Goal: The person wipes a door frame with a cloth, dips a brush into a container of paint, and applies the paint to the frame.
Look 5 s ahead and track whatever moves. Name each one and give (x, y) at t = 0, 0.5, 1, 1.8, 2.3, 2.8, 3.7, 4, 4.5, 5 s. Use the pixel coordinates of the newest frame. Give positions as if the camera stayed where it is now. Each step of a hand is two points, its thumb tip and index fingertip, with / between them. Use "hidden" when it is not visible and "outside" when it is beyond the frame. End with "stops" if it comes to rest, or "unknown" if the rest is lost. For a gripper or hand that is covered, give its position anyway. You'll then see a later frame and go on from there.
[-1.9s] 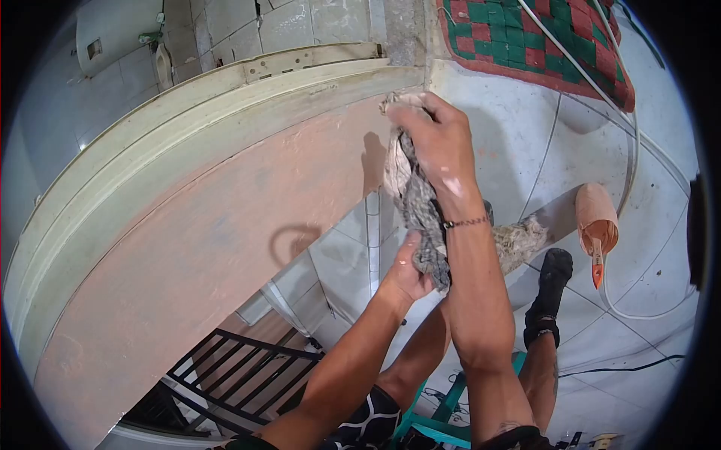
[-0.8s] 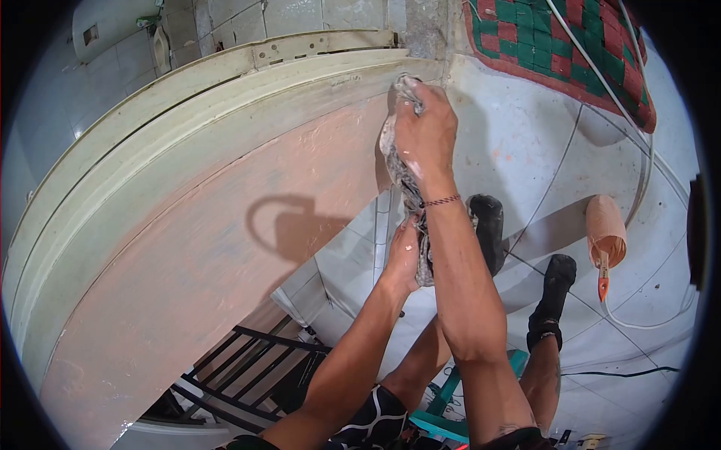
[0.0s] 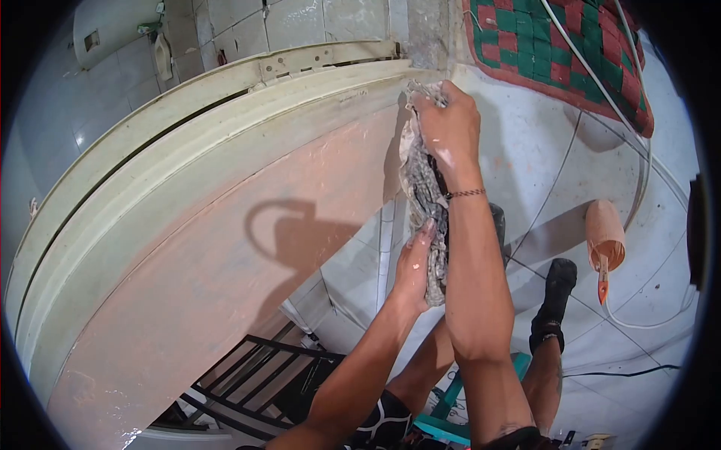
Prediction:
grey patterned paint-stained cloth: (424, 189) (421, 218) (394, 195) (437, 183) (437, 285) (438, 193) (426, 187) (392, 226) (253, 363) (296, 389)
left hand: (428, 223)/(443, 220) (393, 244)/(423, 238) (409, 233)/(433, 226) (433, 242)/(460, 239) (437, 239)/(460, 235) (450, 224)/(467, 221) (426, 215)/(446, 214) (407, 266)/(427, 256) (310, 401)/(340, 383) (324, 426)/(357, 410)
right hand: (421, 99)/(430, 96) (320, 138)/(321, 131) (386, 98)/(387, 89) (342, 130)/(345, 123) (356, 120)/(364, 117) (422, 100)/(426, 98) (421, 92)/(427, 90) (367, 113)/(375, 109) (178, 239)/(188, 227) (223, 258)/(233, 250)

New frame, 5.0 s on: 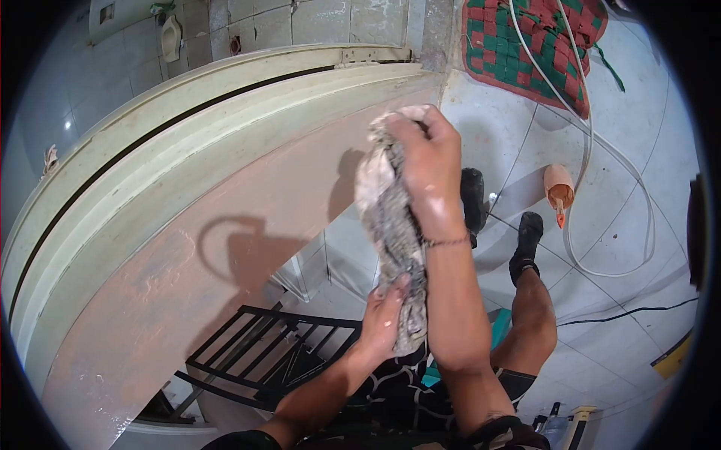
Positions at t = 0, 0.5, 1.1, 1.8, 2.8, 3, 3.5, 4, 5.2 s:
grey patterned paint-stained cloth: (394, 223) (359, 218) (313, 246) (438, 301) (385, 213) (384, 121) (247, 155) (56, 337) hidden
left hand: (397, 279)/(412, 273) (369, 260)/(388, 247) (337, 297)/(363, 279) (419, 358)/(427, 337) (345, 198)/(397, 176) (362, 129)/(385, 107) (245, 166)/(260, 124) (70, 330)/(52, 296) unknown
right hand: (392, 120)/(393, 120) (350, 111)/(356, 105) (291, 129)/(303, 121) (495, 191)/(506, 170) (386, 284)/(402, 190) (380, 159)/(396, 102) (254, 197)/(235, 139) (73, 380)/(39, 341) unknown

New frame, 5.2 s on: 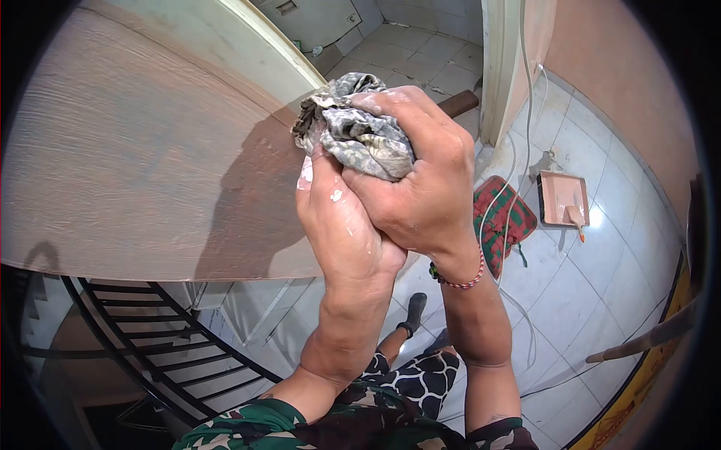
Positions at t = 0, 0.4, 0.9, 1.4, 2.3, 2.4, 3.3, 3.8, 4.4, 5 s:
grey patterned paint-stained cloth: (355, 126) (307, 73) outside hidden (572, 157) (490, 300) (415, 356) (302, 100) (265, 18) (246, 59)
left hand: (314, 135)/(343, 111) (257, 94)/(297, 61) (164, 29)/outside unknown
right hand: (349, 154)/(361, 103) (301, 113)/(309, 39) (202, 19)/outside unknown

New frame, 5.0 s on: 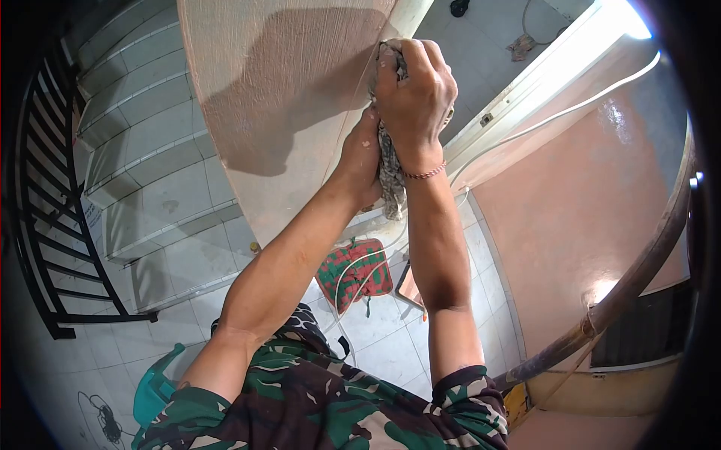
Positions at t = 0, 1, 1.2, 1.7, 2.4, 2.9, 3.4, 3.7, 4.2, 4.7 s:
grey patterned paint-stained cloth: (385, 137) (361, 136) (359, 144) (368, 184) (359, 175) (352, 183) (355, 177) (365, 166) (374, 151) (375, 147)
left hand: (375, 101)/(409, 100) (356, 142)/(383, 137) (362, 147)/(387, 142) (365, 157)/(393, 158) (359, 157)/(375, 153) (353, 150)/(372, 151) (357, 137)/(376, 138) (363, 120)/(386, 127) (376, 97)/(402, 103) (374, 113)/(395, 124)
right hand: (390, 57)/(397, 52) (378, 88)/(382, 82) (376, 101)/(379, 93) (377, 135)/(381, 127) (362, 130)/(367, 125) (355, 129)/(360, 123) (362, 117)/(368, 108) (373, 88)/(380, 83) (381, 61)/(389, 55) (404, 84)/(409, 89)

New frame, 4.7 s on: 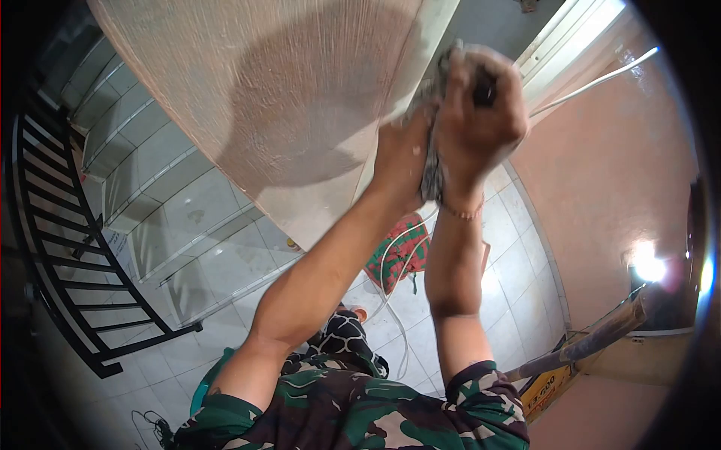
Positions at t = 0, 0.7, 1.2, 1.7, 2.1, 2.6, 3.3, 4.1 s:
grey patterned paint-stained cloth: (433, 141) (384, 201) (388, 204) (393, 199) (397, 198) (404, 191) (413, 177) (441, 156)
left hand: (422, 96)/(447, 105) (381, 179)/(397, 179) (387, 170)/(402, 169) (386, 162)/(404, 157) (391, 151)/(412, 146) (400, 139)/(418, 133) (410, 122)/(427, 120) (427, 78)/(449, 85)
right hand: (462, 57)/(470, 64) (384, 162)/(387, 156) (383, 161)/(385, 150) (390, 148)/(390, 139) (394, 131)/(395, 124) (400, 111)/(402, 102) (410, 92)/(416, 78) (444, 25)/(450, 17)

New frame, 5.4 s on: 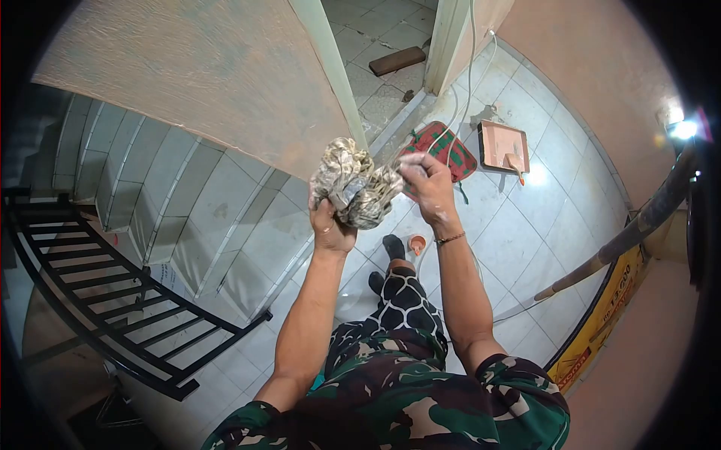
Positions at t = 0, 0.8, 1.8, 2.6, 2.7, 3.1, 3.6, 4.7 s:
grey patterned paint-stained cloth: (356, 184) (371, 134) (356, 108) (362, 121) (363, 120) (362, 113) (348, 77) (410, 76)
left hand: (322, 193)/(336, 167) (356, 133)/(375, 128) (345, 105)/(370, 94) (362, 109)/(382, 106) (363, 108)/(384, 105) (368, 100)/(390, 95) (369, 90)/(388, 81) (373, 87)/(399, 84)
right hand: (401, 169)/(399, 166) (362, 121)/(373, 92) (340, 67)/(335, 57) (336, 69)/(333, 62) (334, 71)/(330, 60) (324, 51)/(322, 44) (322, 16)/(323, 11) (310, 16)/(304, 7)

